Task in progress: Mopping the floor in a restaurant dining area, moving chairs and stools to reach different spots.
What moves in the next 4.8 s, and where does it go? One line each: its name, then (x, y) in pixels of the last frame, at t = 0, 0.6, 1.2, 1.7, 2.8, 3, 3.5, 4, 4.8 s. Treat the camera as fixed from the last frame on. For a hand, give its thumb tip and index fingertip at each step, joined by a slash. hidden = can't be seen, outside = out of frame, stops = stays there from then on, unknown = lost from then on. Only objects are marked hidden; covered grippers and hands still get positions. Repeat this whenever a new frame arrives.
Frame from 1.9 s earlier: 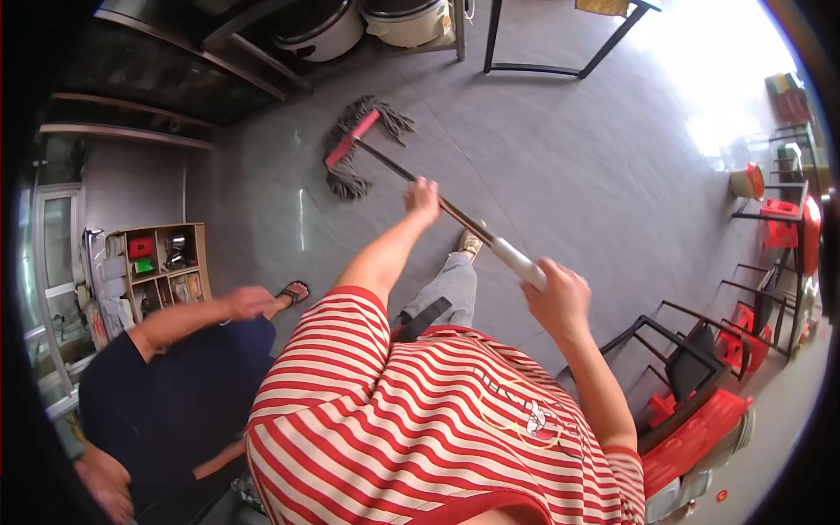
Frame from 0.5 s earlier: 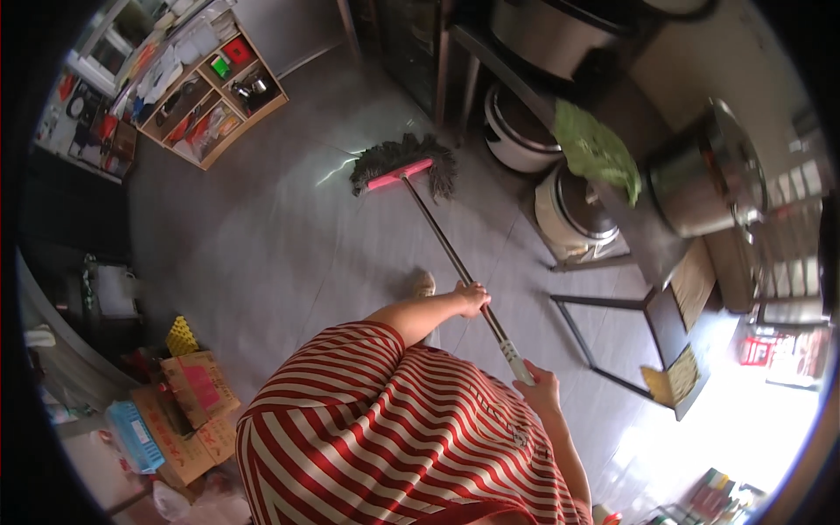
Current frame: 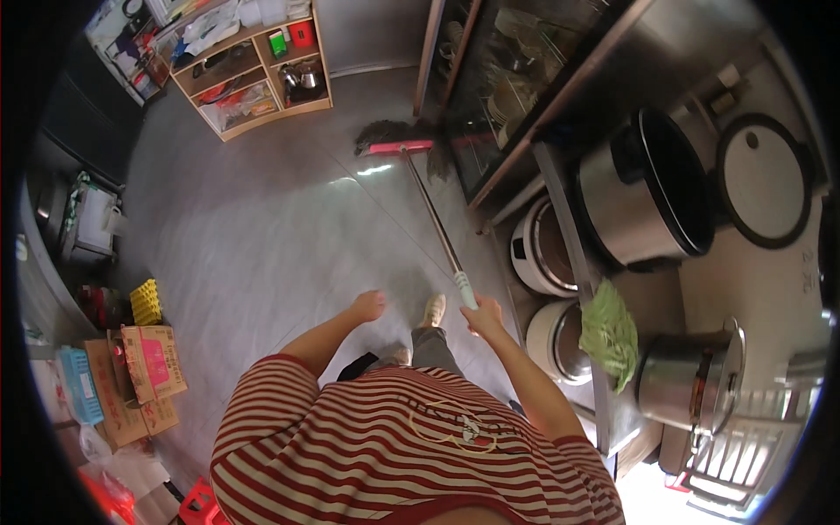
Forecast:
string mop with pink head and metal handle: (430, 207) (401, 104) (418, 182) (377, 152) (386, 307) (358, 262) (247, 156) (228, 193) (369, 250)
left hand: (378, 309)/(377, 306) (349, 290)/(345, 290) (453, 241)/(454, 238) (414, 205)/(413, 202) (422, 381)/(421, 379) (394, 329)/(394, 329) (283, 190)/(284, 185) (262, 229)/(264, 224) (435, 295)/(440, 294)
right hand: (459, 305)/(463, 292) (412, 164)/(418, 161) (512, 307)/(518, 277) (456, 227)/(462, 207) (482, 501)/(508, 485) (447, 431)/(465, 418) (298, 195)/(306, 182) (291, 230)/(298, 215) (577, 303)/(588, 305)

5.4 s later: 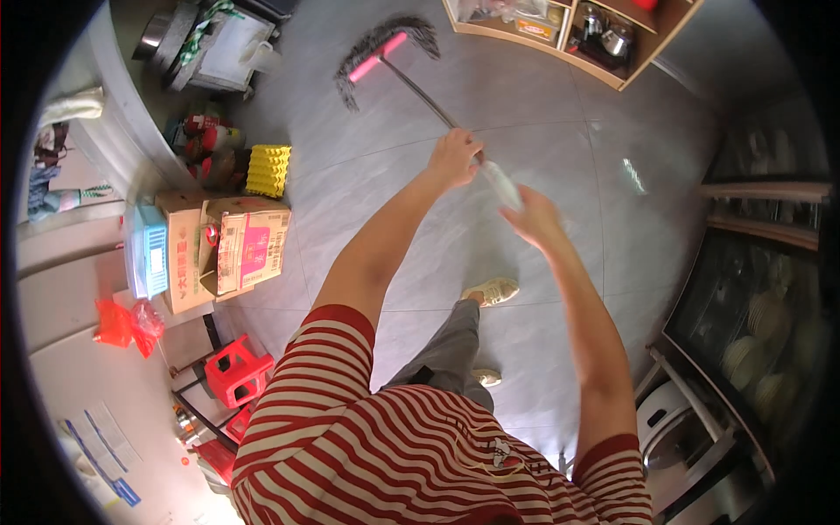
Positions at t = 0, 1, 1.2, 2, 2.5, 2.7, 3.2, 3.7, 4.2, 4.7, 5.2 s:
string mop with pink head and metal handle: (427, 101) (497, 361) (476, 338) (248, 146) (292, 238) (345, 307) (443, 454) (338, 410) (386, 460) (520, 503) (544, 519)
left hand: (478, 168)/(483, 153) (532, 462)/(533, 462) (519, 451)/(520, 451) (298, 240)/(294, 228) (333, 263)/(330, 243) (399, 344)/(398, 340) (480, 498)/(481, 495) (389, 423)/(390, 418) (418, 436)/(421, 434) (522, 490)/(524, 486) (522, 515)/(526, 514)
right hand: (513, 212)/(520, 199) (594, 506)/(605, 488) (589, 498)/(600, 480) (295, 191)/(299, 181) (362, 386)/(365, 358) (408, 497)/(420, 476) outside outside outside outside outside

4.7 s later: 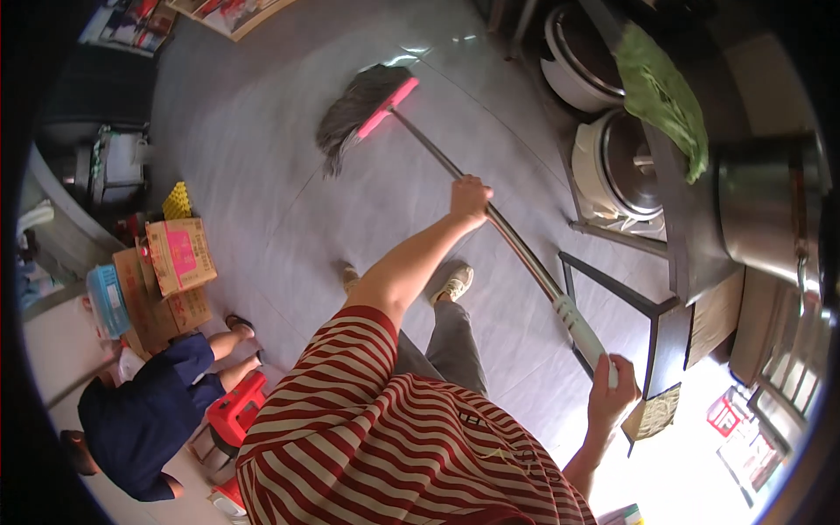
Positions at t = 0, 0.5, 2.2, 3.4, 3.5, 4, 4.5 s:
string mop with pink head and metal handle: (444, 161) (569, 215) (323, 386) (327, 328) (327, 332) (315, 347) (315, 343)
left hand: (489, 206)/(485, 200) (560, 269)/(565, 262) (256, 399)/(256, 400) (168, 363)/(170, 388) (146, 353)/(141, 369) (155, 359)/(148, 363) (159, 351)/(152, 356)
right hand: (606, 359)/(610, 359) (577, 443)/(575, 441) (153, 474)/(151, 466) (327, 380)/(324, 378) (328, 383)/(330, 383) (321, 391)/(317, 388) (319, 389)/(315, 388)

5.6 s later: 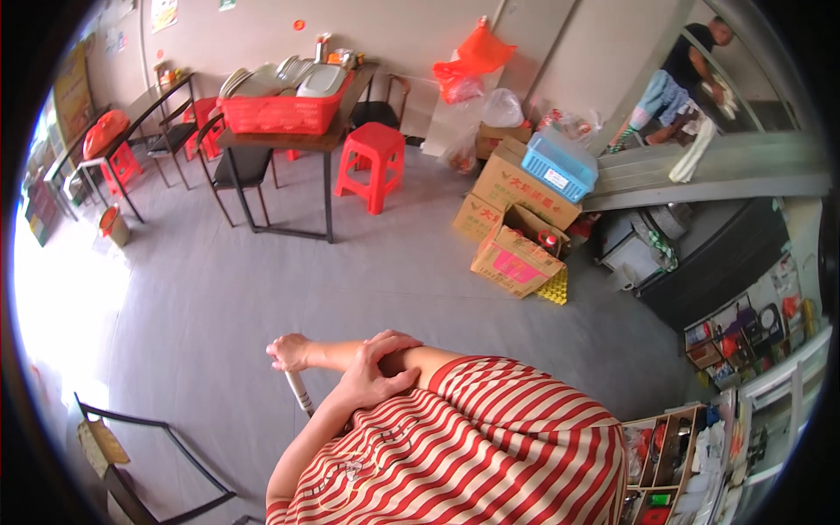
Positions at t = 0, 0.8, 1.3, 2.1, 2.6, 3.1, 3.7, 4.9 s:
string mop with pink head and metal handle: (310, 411) (314, 418) (315, 418) (319, 405) (334, 454) (348, 468) (329, 459) (322, 457)
left hand: (415, 373)/(420, 346) (409, 364)/(415, 337) (406, 364)/(412, 336) (374, 354)/(376, 326) (328, 400)/(323, 400) (390, 480)/(388, 481) (368, 440)/(367, 442) (344, 437)/(346, 437)
right hand: (276, 366)/(280, 359) (279, 360)/(285, 354) (280, 358)/(287, 352) (289, 351)/(293, 346) (294, 352)/(299, 344) (312, 335)/(320, 323) (336, 318)/(325, 311) (312, 330)/(304, 324)

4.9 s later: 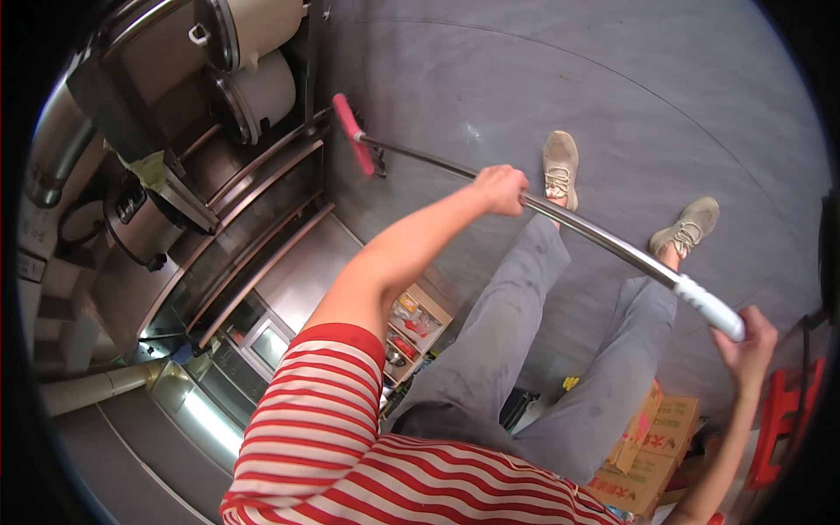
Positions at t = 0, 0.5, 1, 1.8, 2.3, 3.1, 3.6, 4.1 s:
string mop with pink head and metal handle: (462, 171) (444, 110) (471, 86) (649, 259) (582, 385) hidden hidden hidden
left hand: (515, 199)/(516, 197) (422, 109)/(429, 107) (456, 80)/(459, 79) (665, 479)/(671, 477) outside unknown
right hand: (720, 328)/(741, 321) (597, 248)/(622, 254) (592, 305)/(609, 315) unknown

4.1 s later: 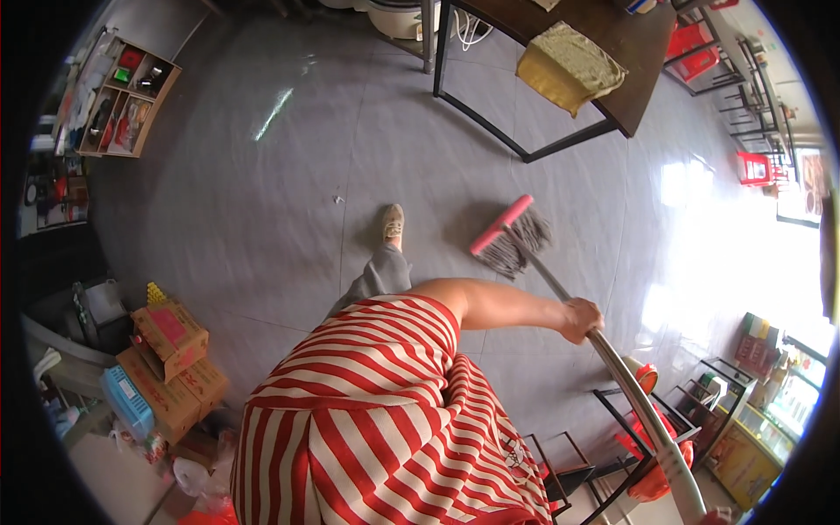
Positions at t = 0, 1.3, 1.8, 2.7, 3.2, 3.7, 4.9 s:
string mop with pink head and metal handle: (562, 294) (336, 155) (470, 330) (468, 283) (232, 130) (212, 99) (346, 330)
left hand: (580, 336)/(583, 336) (353, 101)/(347, 102) (454, 288)/(449, 292) (492, 264)/(493, 271) (261, 85)/(268, 92) (257, 60)/(253, 60) (373, 297)/(370, 302)

